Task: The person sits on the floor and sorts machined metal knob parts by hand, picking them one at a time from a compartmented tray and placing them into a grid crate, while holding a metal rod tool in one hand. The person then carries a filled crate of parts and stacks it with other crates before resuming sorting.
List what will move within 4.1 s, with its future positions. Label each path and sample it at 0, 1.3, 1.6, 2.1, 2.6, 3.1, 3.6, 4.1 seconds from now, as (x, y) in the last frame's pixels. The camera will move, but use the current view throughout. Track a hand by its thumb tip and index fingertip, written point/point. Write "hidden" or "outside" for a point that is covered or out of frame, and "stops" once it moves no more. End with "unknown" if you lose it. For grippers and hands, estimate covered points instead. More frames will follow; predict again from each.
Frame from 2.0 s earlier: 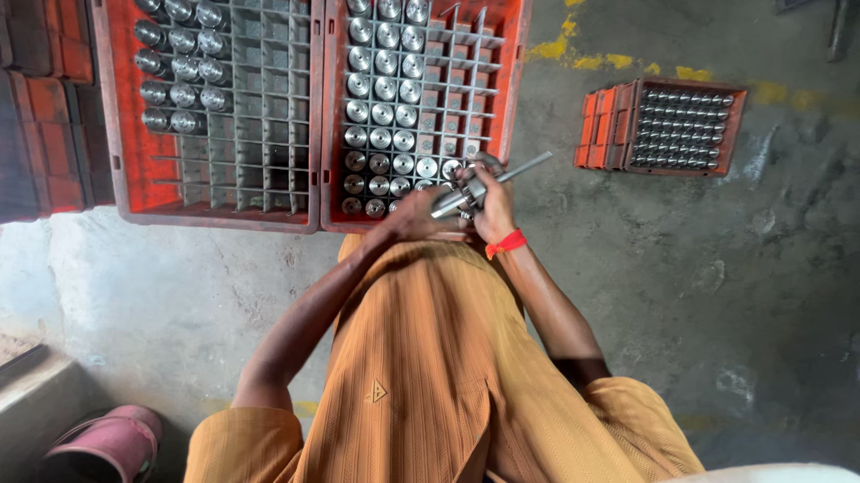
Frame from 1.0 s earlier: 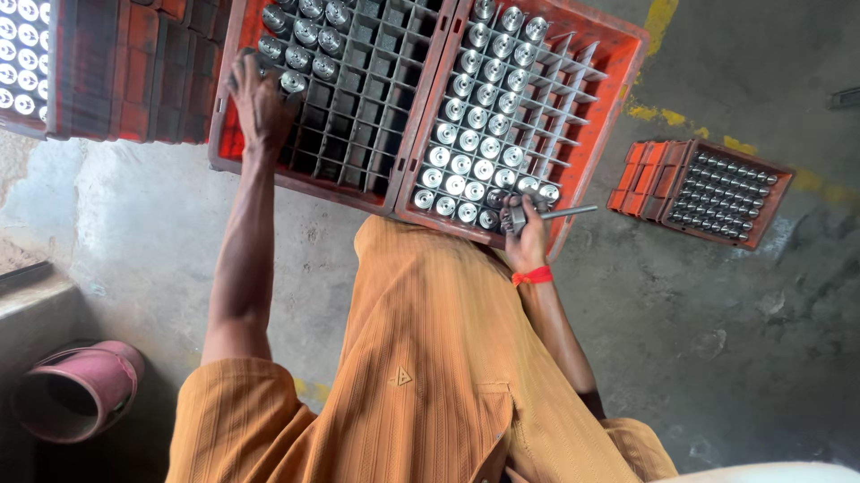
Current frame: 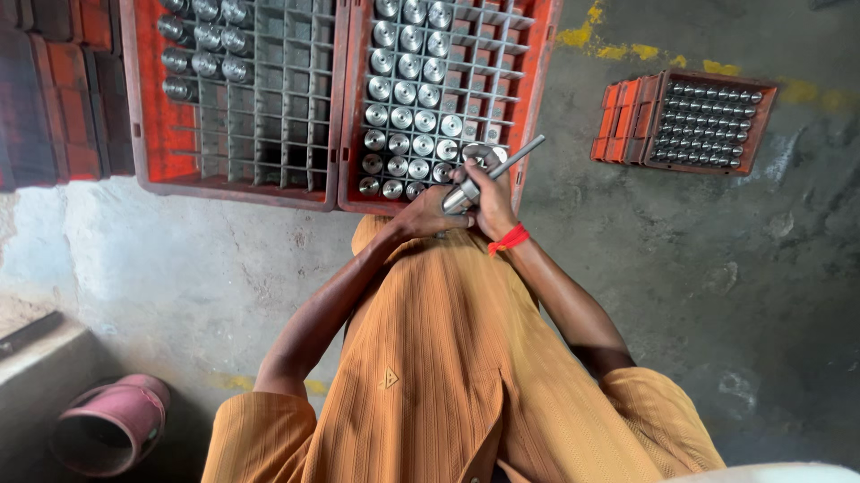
metal ring gauge tool with rod: (484, 178) (499, 199) (464, 172) (494, 178) (538, 182) (508, 191) (476, 181) (479, 180)
machined steel knob part: (458, 200) (472, 125) stops
machined steel knob part: (179, 89) (129, 93) (378, 167) (461, 198) (495, 134) stops
machined steel knob part: (235, 70) (235, 70) (235, 70) (235, 70) (235, 70) (235, 70) (327, 106) (454, 198)
left hand: (468, 227)/(465, 207) (166, 100)/(127, 84) (396, 177)/(386, 154) (472, 222)/(468, 200) (464, 157)/(485, 132) (250, 63)/(212, 37) (355, 116)/(343, 128) (460, 223)/(453, 207)
right hand: (470, 163)/(472, 156) (492, 180)/(491, 174) (455, 153)/(456, 147) (480, 159)/(479, 153) (534, 160)/(538, 153) (499, 172)/(502, 165) (465, 165)/(465, 157) (462, 163)/(463, 156)

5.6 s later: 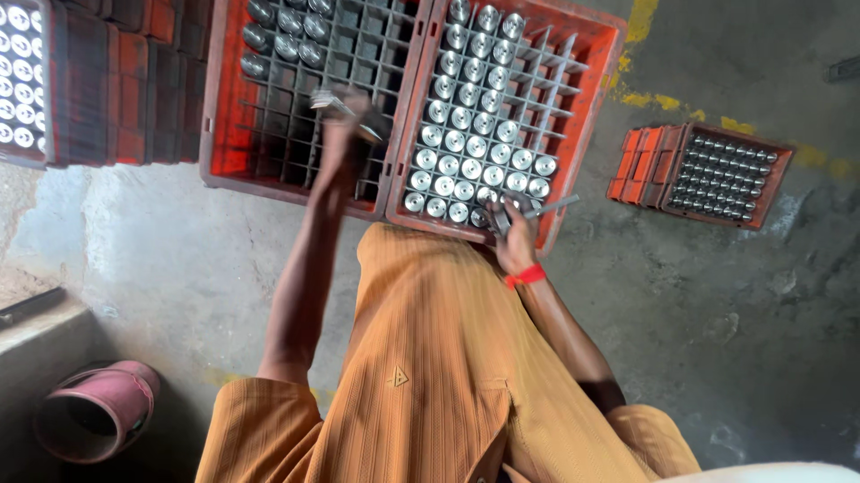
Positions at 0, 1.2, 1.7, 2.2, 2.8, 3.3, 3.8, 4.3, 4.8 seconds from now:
metal ring gauge tool with rod: (516, 217) (564, 207) (545, 215) (505, 201) (518, 202) (571, 212) (551, 225) (518, 214) (514, 206)
machined steel knob part: (336, 107) (529, 132) stops
machined steel knob part: (254, 66) (254, 66) (254, 66) (358, 124) (491, 220) (544, 143) stops
machined steel knob part: (312, 54) (312, 54) (312, 54) (312, 54) (312, 54) (312, 54) (312, 54) (355, 108) (482, 223)
left hand: (375, 115)/(372, 104) (511, 152)/(526, 131) (259, 52)/(237, 26) (386, 134)/(381, 137) (497, 245)/(494, 229) (528, 160)/(548, 139) (324, 52)/(295, 21) (384, 116)/(380, 108) (491, 244)/(481, 229)
right hand: (506, 202)/(508, 196) (560, 183)/(565, 177) (538, 196)/(542, 191) (496, 187)/(498, 181) (506, 187)/(506, 181) (570, 190)/(575, 184) (547, 206)/(551, 199) (509, 197)/(510, 192) (498, 190)/(499, 184)

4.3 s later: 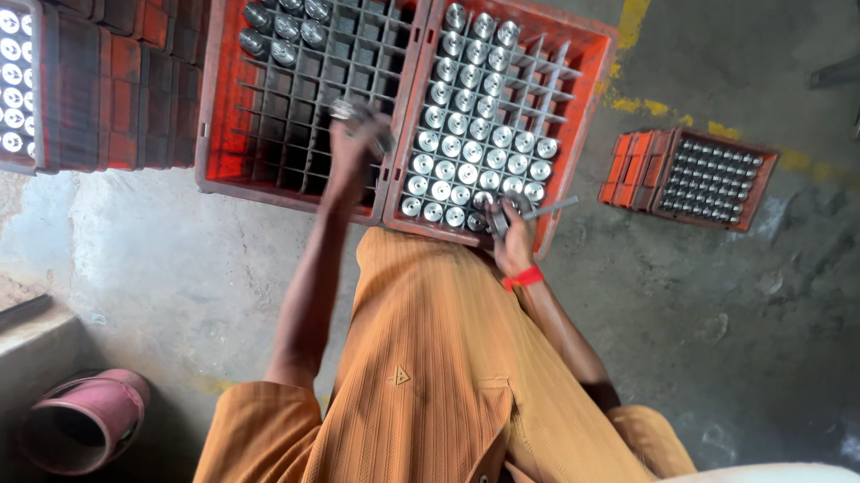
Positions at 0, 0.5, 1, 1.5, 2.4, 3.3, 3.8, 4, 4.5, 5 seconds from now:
metal ring gauge tool with rod: (515, 219) (511, 211) (565, 209) (541, 234) (506, 190) (566, 209) (554, 230) (541, 227) (504, 196) (515, 200)
machined steel knob part: (355, 114) (480, 227) (495, 123) hidden hidden hidden hidden hidden hidden hidden
machined steel knob part: (284, 52) (284, 52) (284, 52) (284, 52) (456, 202) (524, 111) (531, 119) stops
machined steel knob part: (251, 42) (251, 42) (251, 42) (251, 42) (251, 42) (251, 42) (251, 42) (250, 38) (419, 165) (489, 220)
left hand: (383, 123)/(379, 114) (489, 248)/(478, 233) (491, 134)/(505, 104) (327, 63)/(310, 43) (462, 216)/(458, 192) (513, 133)/(542, 104) (272, 42)/(237, 15) (260, 34)/(238, 13) (436, 178)/(430, 162) (494, 245)/(490, 229)
right hand: (505, 202)/(507, 196) (496, 195)/(496, 189) (561, 190)/(566, 184) (537, 216)/(540, 209) (494, 172)/(496, 165) (564, 189)/(569, 182) (551, 215)/(555, 208) (537, 211)/(542, 203) (497, 180)/(500, 173) (501, 185)/(500, 179)

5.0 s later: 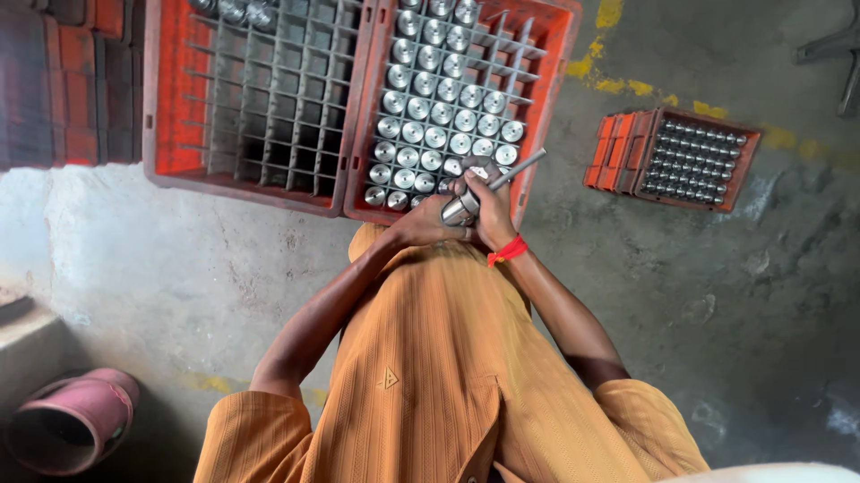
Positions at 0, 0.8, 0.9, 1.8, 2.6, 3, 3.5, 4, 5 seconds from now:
metal ring gauge tool with rod: (485, 189) (533, 210) (531, 218) (475, 177) (557, 189) (526, 206) (504, 208) (474, 191) (559, 189)
machined steel knob part: (457, 211) (516, 108) stops
machined steel knob part: (262, 16) (262, 16) (262, 16) (406, 165) (462, 103) (479, 68) stops
machined steel knob part: (232, 9) (232, 9) (232, 9) (232, 9) (232, 9) (232, 9) (232, 9) (320, 89) (491, 84)
left hand: (465, 236)/(462, 220) (404, 91)/(418, 68) (318, 50)/(314, 24) (429, 171)/(411, 148) (459, 121)/(459, 82) (435, 79)/(450, 62) (254, 9)/outside (353, 100)/(341, 114) (478, 105)/(491, 68)
right hand: (469, 174)/(468, 167) (529, 189)/(532, 182) (527, 197)/(532, 189) (464, 159)/(466, 151) (556, 167)/(561, 160) (522, 185)/(526, 177) (500, 188)/(503, 182) (467, 175)/(470, 168) (558, 167)/(563, 161)

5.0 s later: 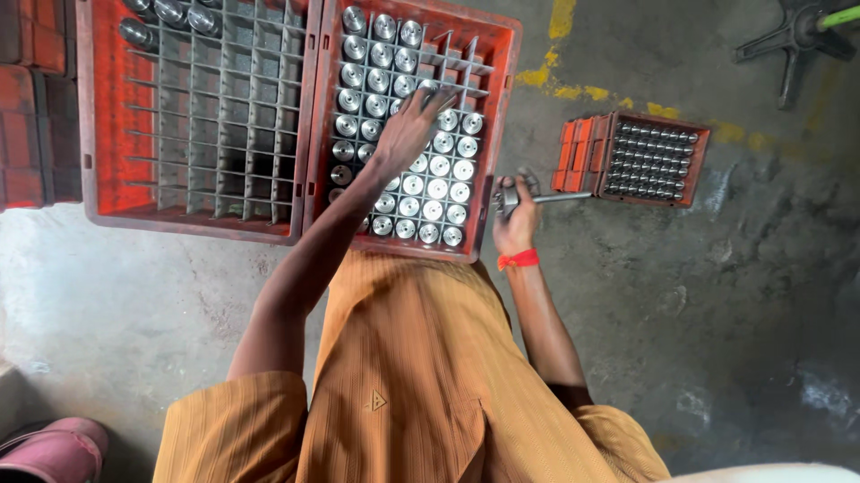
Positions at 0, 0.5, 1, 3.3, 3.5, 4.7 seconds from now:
metal ring gauge tool with rod: (521, 199) (496, 231) (478, 231) (481, 249) (465, 236) (516, 219)
machined steel knob part: (137, 32) (137, 32) (118, 22) (476, 95) stops
machined steel knob part: (203, 20) (203, 20) (203, 20) (188, 16) (198, 71) (433, 53)
left hand: (434, 121)/(444, 84) (220, 72)/(211, 41) (140, 28)/outside (220, 35)/outside (208, 90)/(215, 55) (436, 65)/(450, 44)
right hand: (518, 177)/(523, 171) (488, 212)/(494, 203) (472, 212)/(474, 206) (478, 229)/(480, 222) (459, 218)/(461, 213) (515, 194)/(519, 188)

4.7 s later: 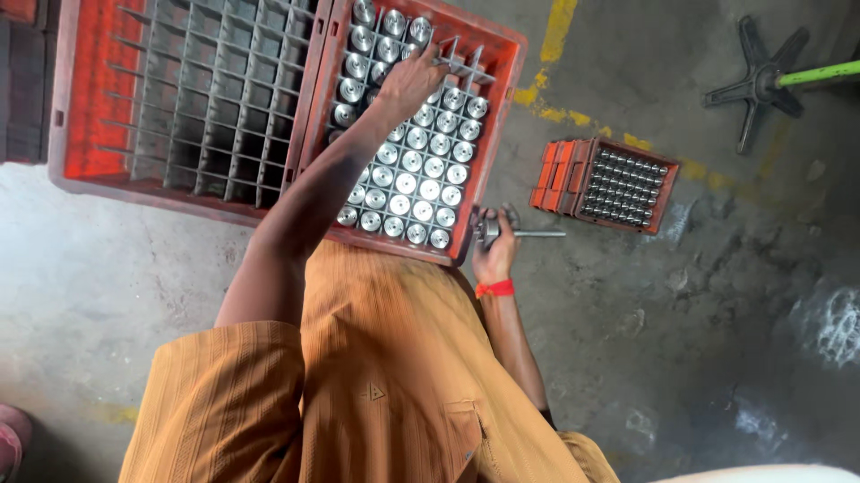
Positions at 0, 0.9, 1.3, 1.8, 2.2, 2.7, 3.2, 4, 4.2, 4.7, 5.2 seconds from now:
metal ring gauge tool with rod: (500, 231) (473, 258) (435, 208) (422, 207) (514, 204) (484, 236) (468, 249) (422, 206) (449, 203) (487, 218) (470, 238)
machined steel knob part: hidden outside (328, 149) (395, 227) (401, 104) (440, 42) stops
machined steel knob part: outside outside outside outside outside outside outside (395, 222) (407, 221) (458, 81) (464, 80)
left hand: (438, 73)/(453, 55) outside (350, 160)/(339, 153) (402, 248)/(391, 232) (413, 122)/(398, 85) (319, 32)/outside outside (396, 232)/(392, 216) (416, 239)/(406, 213) (437, 85)/(462, 60) outside
right hand: (501, 207)/(505, 201) (470, 241)/(474, 234) (424, 190)/(428, 180) (404, 190)/(403, 183) (514, 183)/(518, 175) (481, 215)/(482, 208) (465, 230)/(466, 224) (405, 186)/(407, 180) (439, 185)/(442, 177) (487, 196)/(492, 190) (468, 217)/(472, 213)

